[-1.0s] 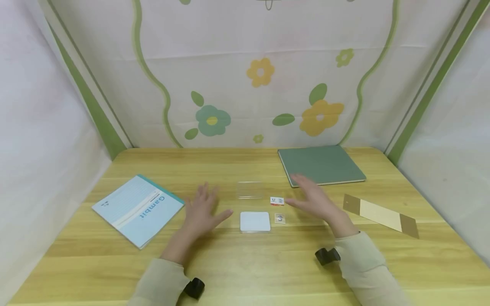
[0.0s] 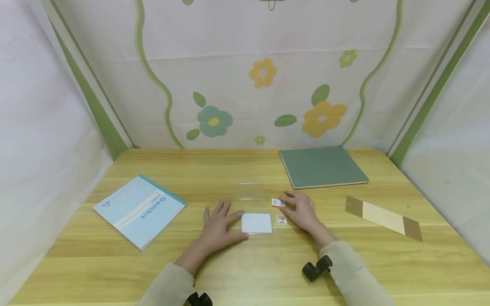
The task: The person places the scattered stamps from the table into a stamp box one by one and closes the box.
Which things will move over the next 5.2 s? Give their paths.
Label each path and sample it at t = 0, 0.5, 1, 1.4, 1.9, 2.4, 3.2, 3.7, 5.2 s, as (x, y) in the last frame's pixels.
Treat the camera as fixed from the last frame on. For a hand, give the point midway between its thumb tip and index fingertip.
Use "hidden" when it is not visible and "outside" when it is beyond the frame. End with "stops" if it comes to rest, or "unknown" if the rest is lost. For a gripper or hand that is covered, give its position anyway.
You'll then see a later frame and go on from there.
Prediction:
white stamp with red stripe: (278, 202) (278, 204) (278, 205) (279, 205) (279, 205) (277, 203) (250, 222) stops
right hand: (280, 204) (280, 205) (280, 206) (281, 206) (280, 205) (278, 201) (251, 220) (251, 222) (283, 219)

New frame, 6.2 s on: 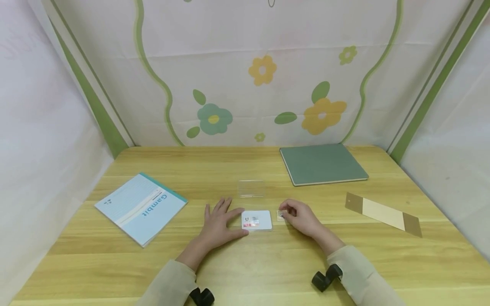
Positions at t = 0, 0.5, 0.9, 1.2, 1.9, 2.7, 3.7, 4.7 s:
small beige picture stamp: (282, 215) (268, 216) (265, 219) stops
clear plastic box lid: (252, 189) (252, 189) (252, 189) (252, 189) (252, 189) (252, 189) (251, 189) (254, 206)
left hand: (245, 222) (246, 222) (246, 222) (246, 222) (245, 222) (236, 189) (241, 189) (244, 208)
right hand: (282, 214) (268, 213) (265, 217) (265, 218) (265, 219) (265, 189) (261, 188) (267, 206)

